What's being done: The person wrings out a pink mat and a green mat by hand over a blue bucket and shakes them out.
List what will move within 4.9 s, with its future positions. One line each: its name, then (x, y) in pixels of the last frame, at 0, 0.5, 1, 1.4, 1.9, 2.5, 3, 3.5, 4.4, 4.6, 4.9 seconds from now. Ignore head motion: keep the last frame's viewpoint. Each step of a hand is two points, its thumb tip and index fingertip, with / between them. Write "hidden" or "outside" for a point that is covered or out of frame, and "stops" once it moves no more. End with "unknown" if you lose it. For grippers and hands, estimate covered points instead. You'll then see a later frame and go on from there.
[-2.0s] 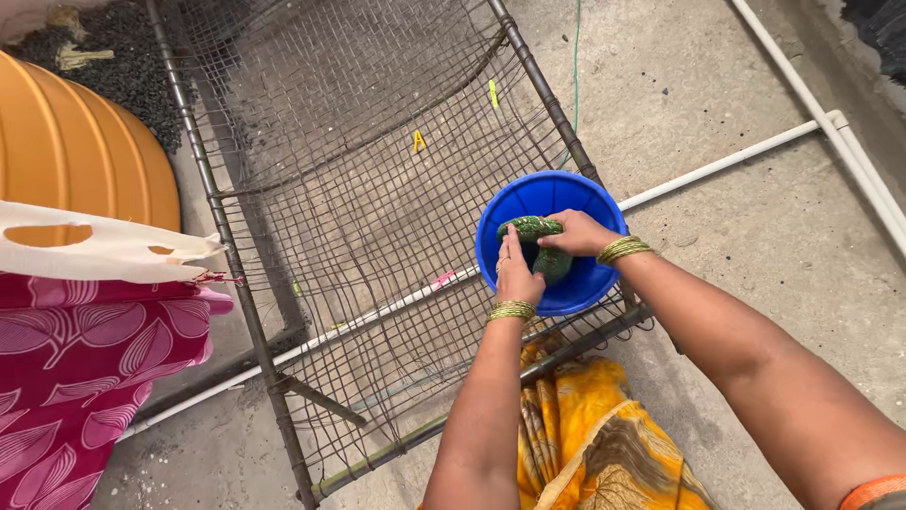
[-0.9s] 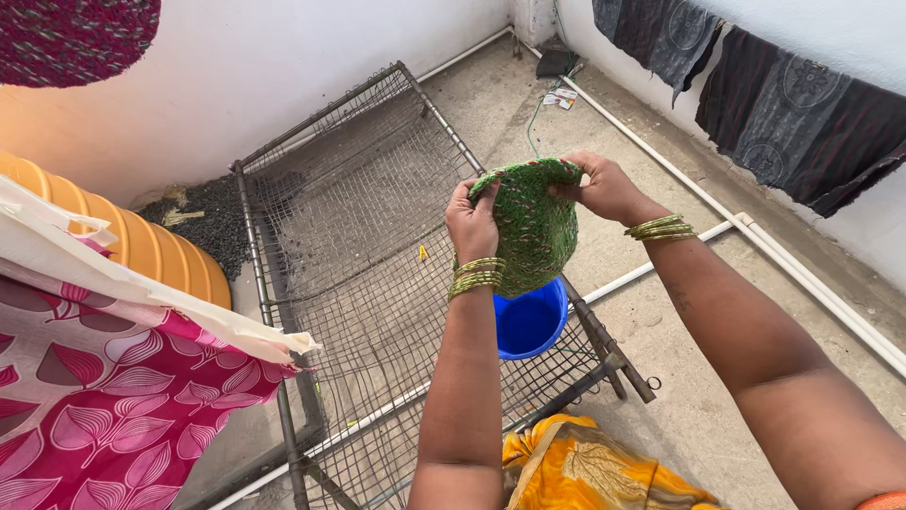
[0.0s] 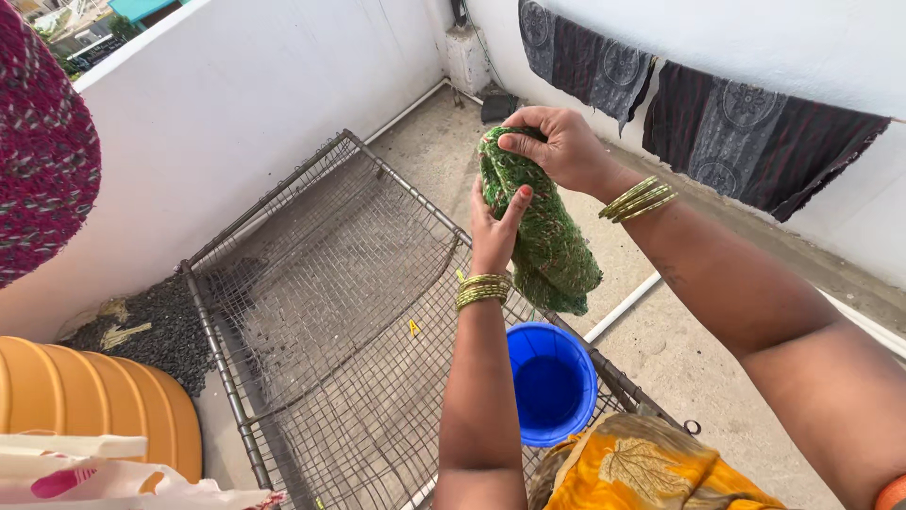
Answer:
green woven mat: (541, 227) (546, 184) (542, 151) (564, 196) (552, 142) (511, 94) (564, 190) (597, 196) (546, 187) (536, 184) (534, 172)
left hand: (526, 190)/(494, 165) (542, 157)/(542, 145) (530, 110)/(526, 97) (458, 134)/(469, 150) (529, 75)/(545, 88) (401, 51)/(439, 39) (518, 185)/(507, 211) (568, 174)/(552, 146) (461, 163)/(456, 164) stops
right hand: (502, 141)/(500, 134) (662, 51)/outside (609, 142)/(648, 78) (604, 159)/(608, 161) (559, 186)/(562, 183) (592, 162)/(557, 189) (585, 83)/(572, 104) (580, 79)/(575, 76) (570, 126)/(572, 134) (569, 120)/(573, 115) (573, 113)/(580, 118)

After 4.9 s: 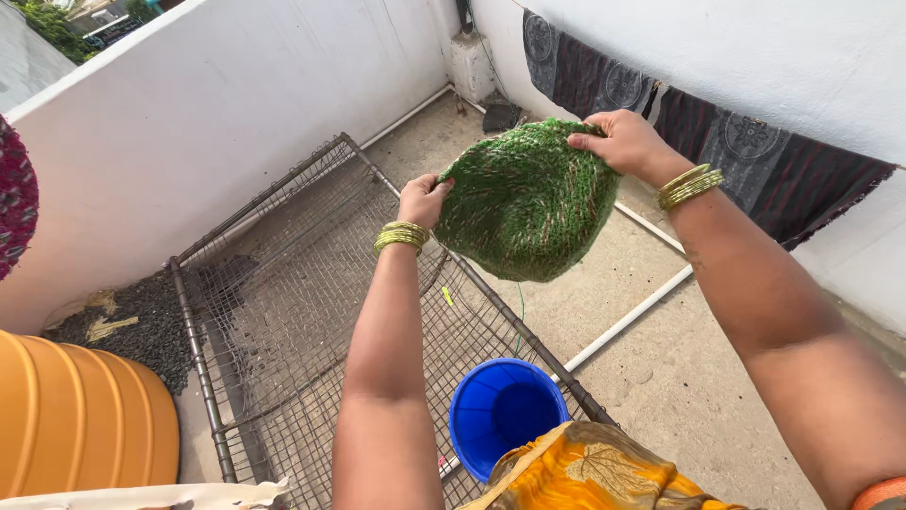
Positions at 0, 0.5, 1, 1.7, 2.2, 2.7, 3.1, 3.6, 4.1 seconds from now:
green woven mat: (527, 200) (558, 200) (549, 191) (529, 218) (505, 212) (569, 203) (579, 181) (539, 214) (518, 201)
left hand: (449, 183)/(449, 189) (452, 187)/(454, 192) (463, 219)/(474, 215) (450, 152)/(472, 151) (412, 165)/(411, 170) (497, 218)/(466, 209) (558, 183)/(553, 161) (524, 168)/(523, 160) (443, 185)/(438, 175)
right hand: (572, 144)/(579, 148) (553, 122)/(551, 121) (614, 61)/(598, 67) (614, 167)/(597, 159) (589, 166)/(574, 156) (556, 126)/(536, 107) (574, 88)/(574, 83) (583, 185)/(591, 186) (568, 181)/(567, 158)

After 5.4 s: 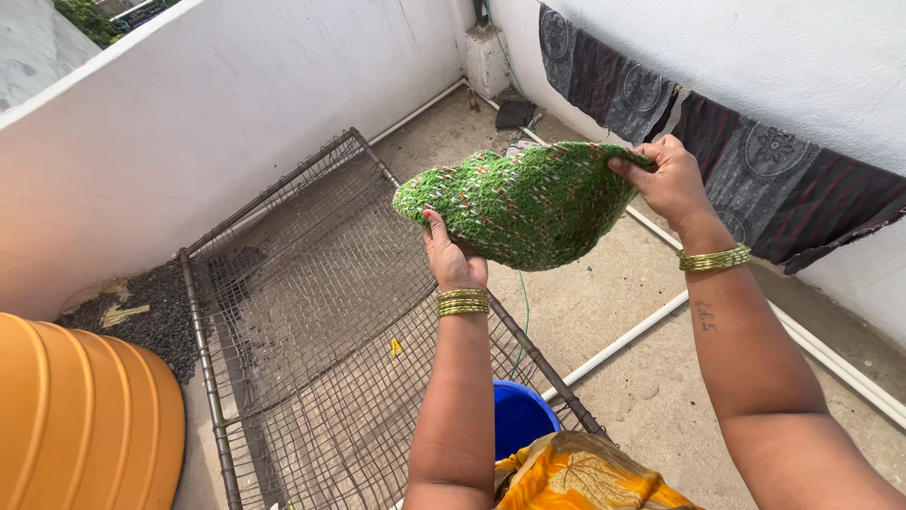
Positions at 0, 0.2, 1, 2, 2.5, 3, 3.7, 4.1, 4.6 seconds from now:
green woven mat: (524, 203) (529, 210) (569, 250) (521, 249) (501, 260) (515, 234) (471, 178) (477, 210) (551, 241)
left hand: (426, 212)/(436, 200) (419, 215)/(411, 208) (566, 207)/(545, 183) (405, 239)/(399, 248) (421, 261)/(407, 234) (485, 159)/(492, 155) (439, 128)/(443, 125) (391, 89)/(409, 93) (571, 218)/(523, 155)
right hand: (613, 166)/(616, 161) (613, 144)/(604, 154) (566, 193)/(576, 178) (565, 158)/(562, 144) (495, 183)/(490, 170) (665, 10)/(664, 31) (467, 245)/(509, 162) (480, 201)/(487, 176) (548, 147)/(538, 145)

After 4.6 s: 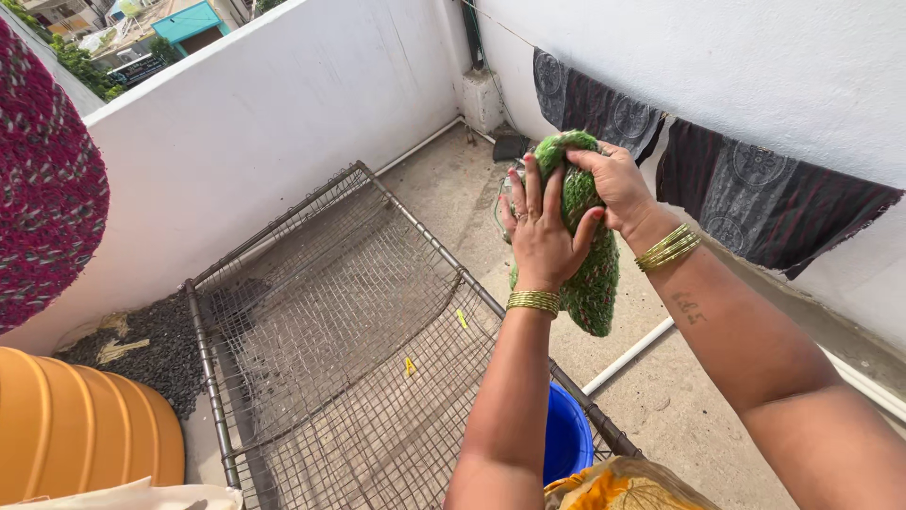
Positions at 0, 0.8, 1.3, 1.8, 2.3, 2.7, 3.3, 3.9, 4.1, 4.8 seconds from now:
green woven mat: (583, 231) (553, 239) (500, 277) (465, 297) (481, 295) (475, 282) (491, 330) (478, 341) (490, 350) (649, 279)
left hand: (605, 203)/(558, 153) (512, 230)/(518, 238) (495, 235)/(483, 221) (441, 274)/(439, 261) (396, 291)/(405, 291) (411, 300)/(398, 293) (435, 346)/(421, 339) (413, 384)/(403, 377) (420, 391)/(409, 384) (561, 329)/(528, 338)
right hand: (573, 152)/(563, 152) (577, 158)/(553, 164) (521, 263)/(496, 253) (503, 285)/(482, 252) (522, 278)/(497, 262) (537, 261)/(517, 209) (530, 326)/(525, 252) (510, 343)/(538, 246) (523, 335)/(559, 251) (682, 223)/(742, 164)

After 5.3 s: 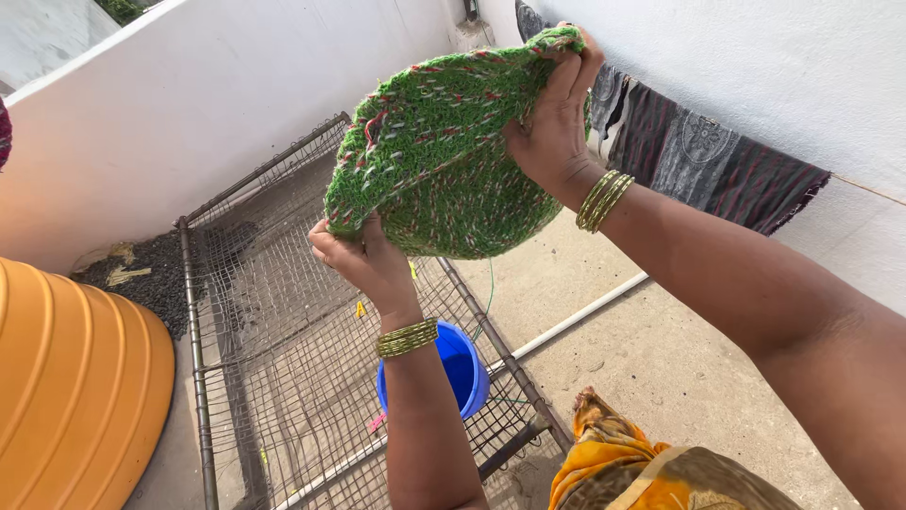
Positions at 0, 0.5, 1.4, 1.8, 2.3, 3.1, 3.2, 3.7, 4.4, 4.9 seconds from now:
green woven mat: (450, 153) (407, 92) outside (316, 6) (363, 70) (424, 134) (419, 128) (426, 120) (418, 151) (434, 112)
left hand: (367, 204)/(343, 213) (328, 101)/(284, 119) (254, 16)/outside (246, 6)/outside (288, 88)/(262, 123) (347, 134)/(362, 124) (345, 121)/(359, 113) (429, 130)/(410, 132) (375, 153)/(389, 136) (433, 117)/(437, 125)
right hand: (515, 112)/(550, 49) (479, 3)/(442, 4) outside outside (391, 26)/(360, 26) (413, 100)/(424, 108) (413, 91)/(417, 103) (394, 102)/(395, 114) (427, 120)/(429, 120) (426, 78)/(419, 68)

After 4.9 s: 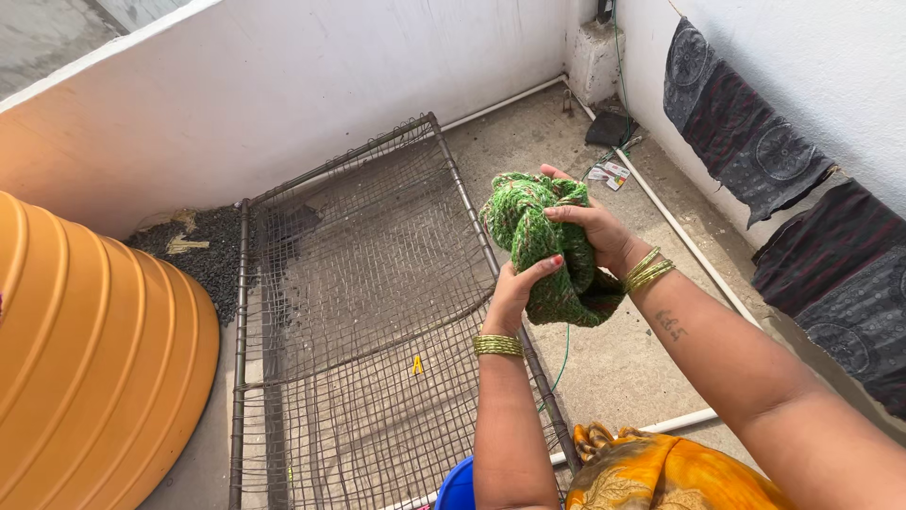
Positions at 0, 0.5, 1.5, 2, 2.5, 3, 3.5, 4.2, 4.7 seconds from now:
green woven mat: (549, 244) (571, 199) (627, 235) (684, 304) (645, 279) (645, 229) (638, 197) (648, 226) (654, 252)
left hand: (548, 256)/(545, 244) (431, 269)/(495, 241) (644, 216)/(611, 166) (629, 229)/(672, 219) (647, 206)/(633, 217) (649, 187)/(644, 182) (680, 211)/(672, 177) (682, 191)/(680, 196) (663, 223)/(613, 213)
right hand: (554, 208)/(541, 171) (607, 155)/(601, 98) (553, 177)/(589, 163) (665, 133)/(616, 58) (591, 163)/(586, 171) (610, 152)/(604, 148) (595, 116)/(613, 106) (610, 161)/(612, 144) (608, 182)/(621, 179)

